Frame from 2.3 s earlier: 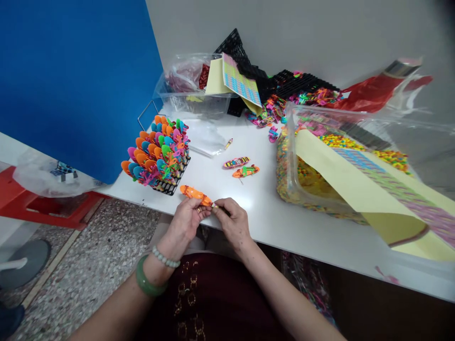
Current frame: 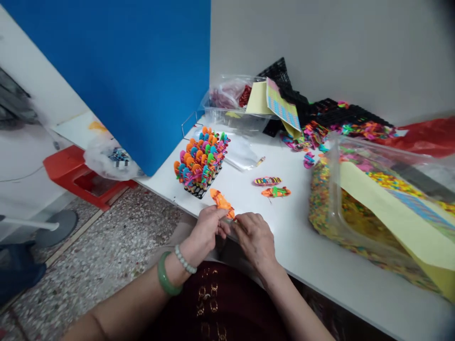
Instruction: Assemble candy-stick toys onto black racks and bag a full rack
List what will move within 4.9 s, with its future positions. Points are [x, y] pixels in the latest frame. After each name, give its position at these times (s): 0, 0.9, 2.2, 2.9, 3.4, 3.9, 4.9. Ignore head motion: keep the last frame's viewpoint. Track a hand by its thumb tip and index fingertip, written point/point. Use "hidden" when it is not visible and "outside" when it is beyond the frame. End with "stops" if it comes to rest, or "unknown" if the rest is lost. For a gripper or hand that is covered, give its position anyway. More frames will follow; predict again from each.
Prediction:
black rack of colorful toys: [202, 163] [214, 171] [195, 166] stops
orange plastic toy: [223, 204] [241, 194] hidden hidden hidden hidden hidden
pink and orange plastic toy: [267, 181] [267, 181] [269, 179] [225, 193] [221, 194] [214, 194] [223, 200]
small pale toy part: [261, 160] [261, 160] [261, 160] [261, 160] [259, 157] [251, 173] [236, 215]
left hand: [231, 210]/[229, 212] [201, 203]/[203, 201] [181, 191]/[180, 192] [237, 197]/[234, 195] [233, 198]/[229, 200] [221, 195]/[220, 197] [238, 202]/[231, 204]
right hand: [236, 223]/[232, 223] [223, 203]/[221, 201] [250, 187]/[243, 182] [229, 188]/[231, 195] [260, 156]/[259, 159] [253, 184]/[249, 172] [241, 215]/[237, 217]

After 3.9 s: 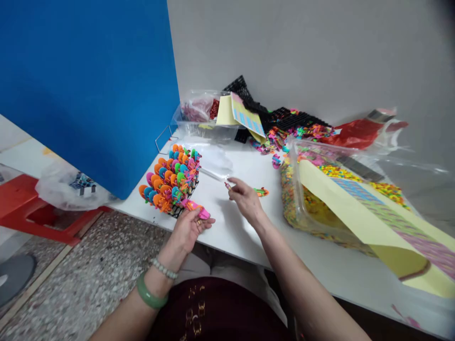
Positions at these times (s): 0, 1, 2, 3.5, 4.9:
black rack of colorful toys: [171, 181] [171, 181] [187, 185] [189, 185] [160, 186]
pink and orange plastic toy: [197, 209] [208, 214] [222, 203] [206, 208] hidden
small pale toy part: [229, 183] [220, 227] hidden hidden hidden
left hand: [203, 210]/[202, 212] [220, 215]/[214, 217] [178, 218]/[180, 214] unknown
right hand: [232, 194]/[227, 182] [225, 227]/[222, 229] [203, 223]/[205, 221] [197, 216]/[193, 214] [198, 192]/[194, 186]

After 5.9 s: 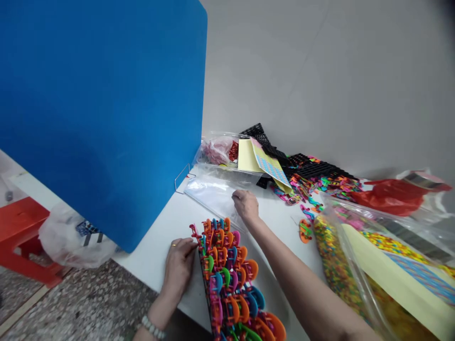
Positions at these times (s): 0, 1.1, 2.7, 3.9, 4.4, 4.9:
clear plastic bag: [217, 198] [261, 193] [352, 249] hidden hidden outside
left hand: [194, 249]/[200, 246] [188, 230]/[191, 214] [380, 200]/[352, 201] unknown
right hand: [234, 196]/[231, 198] [266, 170]/[266, 165] [405, 215]/[398, 163] unknown

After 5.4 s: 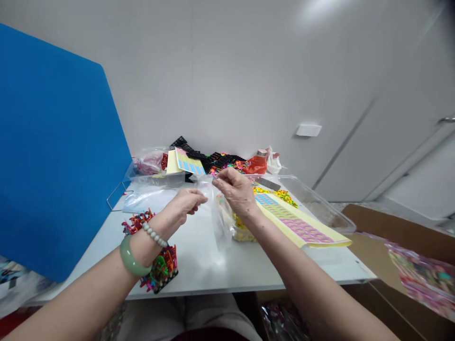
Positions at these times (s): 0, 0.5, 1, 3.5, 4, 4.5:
black rack of colorful toys: [154, 258] [154, 258] [154, 258] [154, 269] [158, 274] [161, 272]
clear plastic bag: [219, 210] [183, 189] [154, 190] [152, 222] [156, 222] [158, 223]
left hand: [206, 199]/[202, 197] [171, 197]/[166, 191] [138, 193]/[134, 191] unknown
right hand: [215, 182]/[216, 182] [202, 164]/[204, 167] unknown

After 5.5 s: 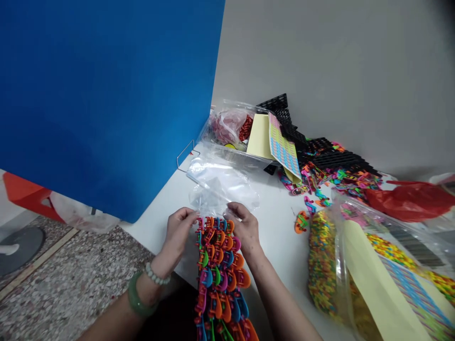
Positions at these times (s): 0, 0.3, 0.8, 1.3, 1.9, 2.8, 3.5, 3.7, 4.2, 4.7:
clear plastic bag: [213, 200] [214, 202] [216, 206] [216, 219] [219, 226] [216, 221] [212, 222] [213, 227] [216, 236] [223, 230]
left hand: [200, 212]/[197, 219] [197, 214]/[195, 220] [191, 225]/[193, 231] [191, 247]/[197, 250] [200, 260]/[199, 271] [213, 253]/[208, 240] [203, 244]/[198, 243] [203, 248]/[201, 247] [203, 274]/[201, 282] [195, 257]/[195, 256]
right hand: [228, 211]/[226, 210] [229, 217]/[228, 224] [232, 227]/[229, 233] [241, 250]/[232, 246] [247, 266]/[238, 255] [243, 244]/[235, 240] [235, 238]/[232, 234] [230, 249]/[229, 248] [232, 279]/[229, 282] [241, 266]/[236, 265]

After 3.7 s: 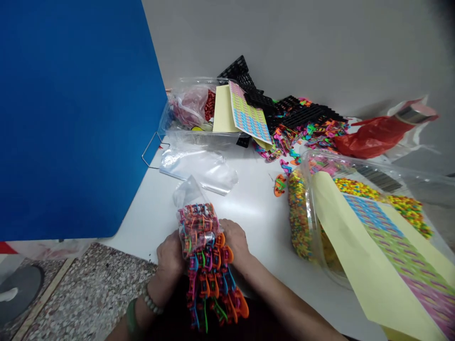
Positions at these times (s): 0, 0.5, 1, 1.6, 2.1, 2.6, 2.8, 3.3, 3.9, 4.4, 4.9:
black rack of colorful toys: [209, 263] [211, 270] [205, 257] [205, 265] [210, 285] [208, 285] [213, 286] [209, 264] [208, 245] [205, 265] [209, 270]
clear plastic bag: [196, 217] [199, 225] [200, 219] [194, 221] [207, 245] [202, 255] [209, 260] [205, 244] [205, 229] [204, 243] [207, 252]
left hand: [188, 240]/[188, 240] [192, 265]/[194, 271] [176, 253]/[178, 252] [182, 259]/[190, 251] [193, 289]/[188, 304] [193, 314]/[170, 334] [198, 326]/outside [178, 286]/[179, 292] [193, 267]/[193, 268] unknown
right hand: [216, 232]/[216, 232] [221, 259]/[220, 262] [223, 247]/[220, 247] [222, 235]/[219, 239] [234, 278]/[238, 290] [235, 297]/[229, 307] [238, 313]/[240, 333] [232, 262]/[222, 253] [220, 249]/[216, 247] [223, 261]/[223, 268] [230, 297]/[229, 301]

